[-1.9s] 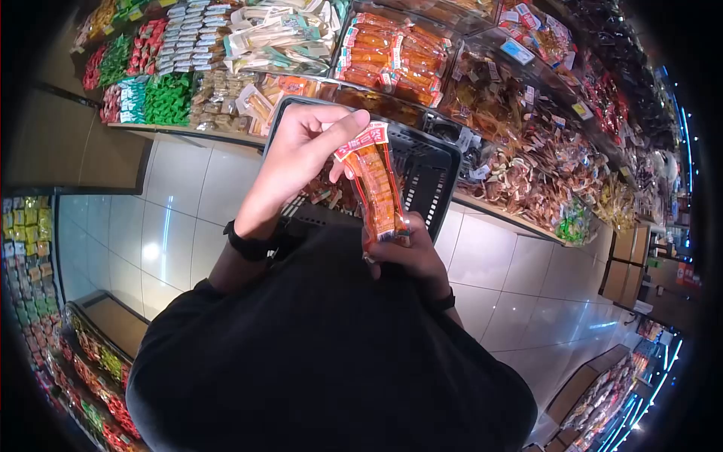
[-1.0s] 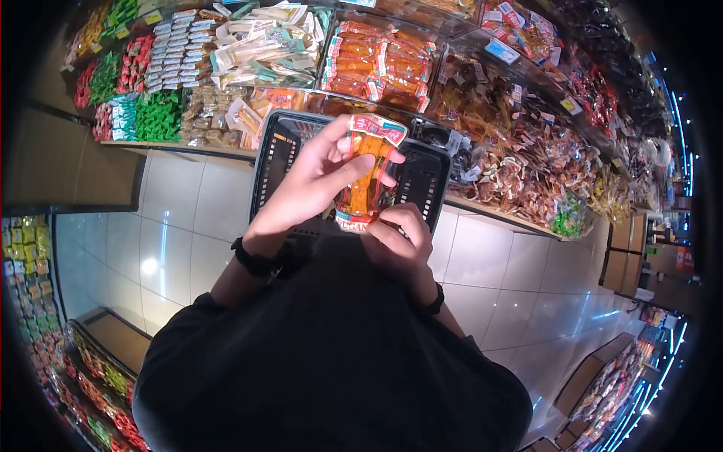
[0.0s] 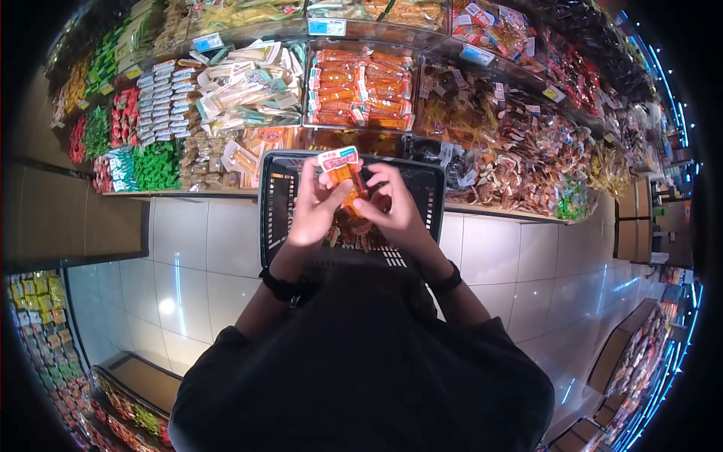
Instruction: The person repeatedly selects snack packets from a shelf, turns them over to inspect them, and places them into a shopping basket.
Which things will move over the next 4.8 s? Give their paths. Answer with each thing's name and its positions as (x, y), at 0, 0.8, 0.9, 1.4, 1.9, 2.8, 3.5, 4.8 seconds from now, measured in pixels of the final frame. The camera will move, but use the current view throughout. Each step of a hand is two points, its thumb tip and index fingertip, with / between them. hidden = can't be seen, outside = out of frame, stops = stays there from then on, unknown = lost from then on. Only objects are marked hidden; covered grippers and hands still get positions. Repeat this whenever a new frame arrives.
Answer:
orange tofu snack packet: (349, 185) (338, 102) (337, 101) (332, 103) (331, 99) (331, 99) hidden hidden
left hand: (348, 181)/(341, 160) (350, 140)/(337, 122) (350, 140)/(337, 123) (350, 140)/(339, 123) (322, 154)/(322, 146) (293, 252)/(294, 250) stops
right hand: (361, 201)/(371, 177) (343, 105)/(342, 99) (341, 105)/(340, 98) (338, 104)/(338, 96) (375, 142)/(376, 138) (365, 213)/(374, 193) (371, 219)/(373, 217) (364, 208)/(364, 204)

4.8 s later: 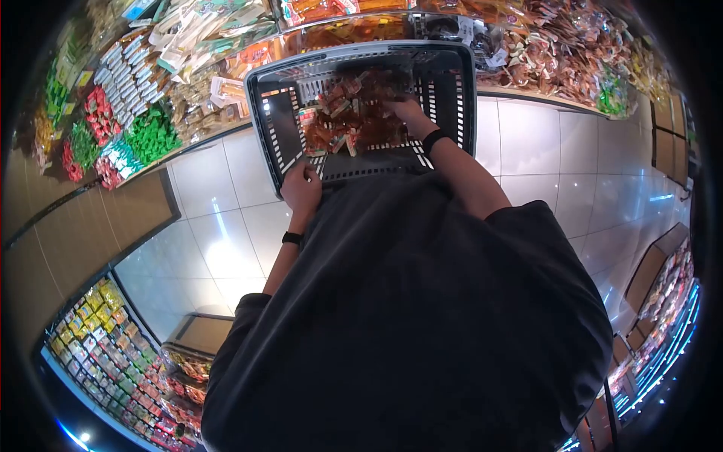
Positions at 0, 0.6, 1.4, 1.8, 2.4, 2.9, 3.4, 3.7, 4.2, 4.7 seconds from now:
orange tofu snack packet: (382, 113) (340, 150) (306, 140) (278, 104) (204, 149) (251, 143) (272, 136) (332, 123) (319, 141) (321, 130)
orange tofu snack packet: hidden hidden (370, 132) (374, 132) (335, 140) (406, 137) (416, 153) (407, 126) (418, 115) (405, 102)
left hand: (309, 171)/(311, 170) (334, 137)/(341, 140) (320, 136)/(331, 135) (323, 110)/(325, 100) (266, 123)/(263, 125) (339, 156)/(304, 136) (337, 170)/(308, 137) (361, 161)/(387, 133) (371, 166)/(378, 116) (368, 155)/(381, 116)
right hand: (382, 103)/(382, 98) (347, 154)/(348, 155) (389, 140)/(374, 124) (373, 157)/(354, 137) (380, 182)/(358, 126) (470, 62)/(434, 113) (487, 51)/(412, 80) (409, 87)/(416, 83) (399, 107)/(409, 57) (388, 89)/(392, 44)

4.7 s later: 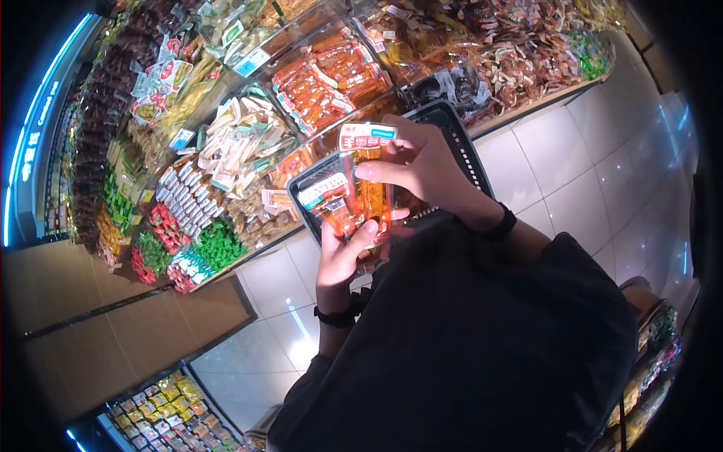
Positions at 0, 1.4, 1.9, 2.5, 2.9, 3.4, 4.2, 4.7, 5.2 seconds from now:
orange tofu snack packet: (338, 215) (316, 200) (317, 199) (350, 199) (367, 196) (398, 217) (386, 181) (380, 187) (357, 176)
orange tofu snack packet: (371, 181) (314, 89) (301, 94) (295, 93) (295, 93) (295, 93) hidden hidden hidden
left hand: (372, 222)/(377, 193) (322, 195)/(338, 189) (317, 194)/(337, 186) (352, 190)/(382, 198) (378, 223)/(392, 213) (379, 217)/(410, 233) (356, 209)/(369, 227) (336, 208)/(361, 226) (328, 206)/(325, 185)
right hand: (361, 176)/(356, 145) (303, 84)/(303, 84) (296, 78)/(292, 87) (345, 180)/(345, 182) (369, 165)/(360, 164) (406, 236)/(371, 190) (411, 158)/(408, 145) (411, 159)/(415, 152) (401, 176)/(391, 162)

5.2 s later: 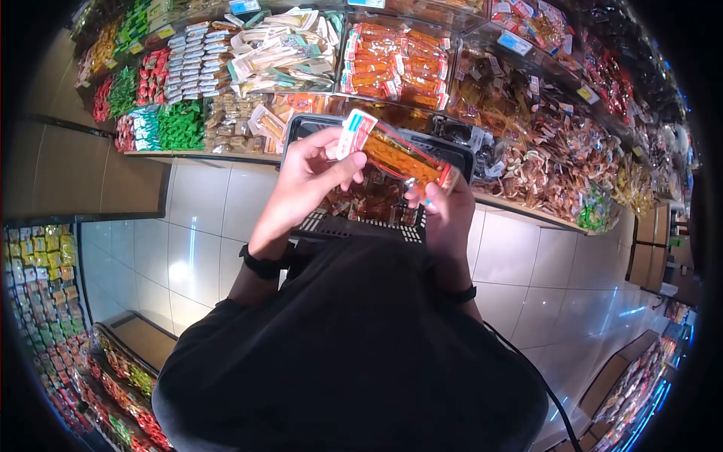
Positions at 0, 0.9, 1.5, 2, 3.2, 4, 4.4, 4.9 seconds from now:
orange tofu snack packet: (399, 155) (381, 163) (372, 165) (367, 161) (360, 193) (362, 107) (372, 39) (368, 34)
left hand: (359, 160)/(367, 140) (349, 133)/(369, 98) (356, 149)/(344, 116) (355, 147)/(346, 115) (367, 177)/(341, 125) (350, 101)/(324, 82) (378, 74)/(368, 61) (364, 86)/(370, 76)
right hand: (429, 183)/(428, 167) (393, 212)/(409, 212) (384, 216)/(372, 192) (379, 209)/(370, 191) (391, 142)/(382, 153) (373, 133)/(380, 110) (387, 45)/(388, 37) (384, 37)/(380, 29)

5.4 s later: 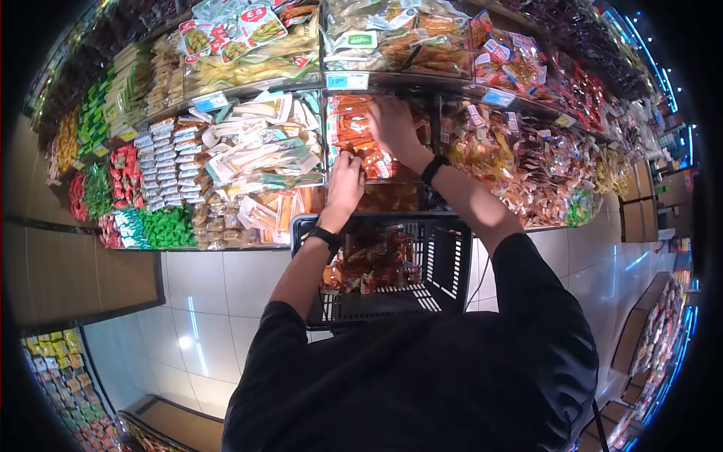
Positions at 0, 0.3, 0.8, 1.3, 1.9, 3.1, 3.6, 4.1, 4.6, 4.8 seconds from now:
orange tofu snack packet: hidden hidden hidden hidden hidden hidden hidden hidden (410, 242) (394, 260)
left hand: (361, 173)/(361, 161) (376, 142)/(366, 111) (372, 141)/(367, 114) (377, 133)/(366, 113) (366, 123)/(370, 103) (363, 144)/(358, 141) (323, 320)/(330, 314) (328, 326)/(332, 318) (326, 323)/(330, 315) (340, 307)/(336, 301)
right hand: (368, 119)/(372, 106) (401, 122)/(402, 109) (409, 111)/(406, 105) (404, 118)/(397, 107) (396, 108)/(389, 102) (420, 147)/(418, 140) (390, 271)/(393, 261) (396, 256)/(406, 251) (404, 246)/(413, 244) (393, 263)/(398, 256)

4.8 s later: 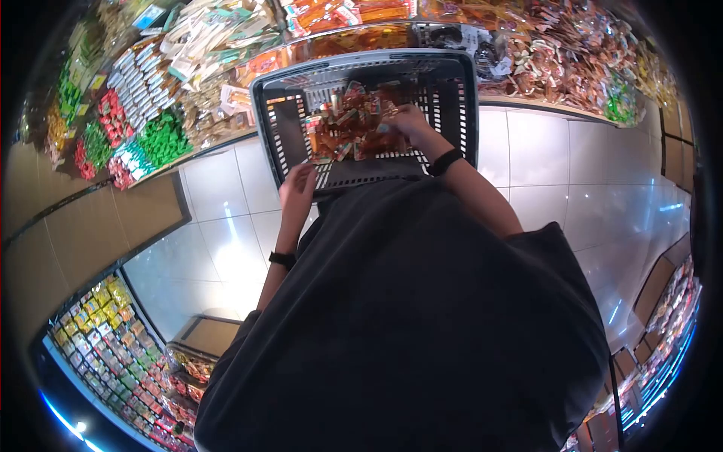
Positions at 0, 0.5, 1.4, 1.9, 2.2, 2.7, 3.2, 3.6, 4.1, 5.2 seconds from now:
orange tofu snack packet: (383, 116) (308, 156) (254, 168) (254, 169) (234, 159) (277, 124) (275, 153) (299, 139) (299, 111) (269, 135)
orange tofu snack packet: hidden hidden hidden (380, 143) (384, 101) (331, 119) (287, 162) (305, 152) (306, 124) (311, 179)
orange tofu snack packet: hidden hidden hidden hidden hidden hidden hidden hidden (408, 115) (432, 151)
left hand: (315, 173)/(313, 167) (300, 141)/(312, 140) (260, 158)/(264, 164) (259, 159)/(262, 164) (243, 147)/(235, 146) (293, 109)/(294, 113) (282, 136)/(281, 138) (312, 131)/(306, 132) (321, 102)/(317, 103) (373, 187)/(352, 150)
right hand: (381, 119)/(390, 113) (338, 177)/(323, 157) (404, 142)/(403, 127) (393, 156)/(389, 149) (391, 108)/(393, 112) (349, 97)/(345, 115) (404, 152)/(405, 138) (398, 150)/(396, 144) (423, 121)/(431, 113) unknown

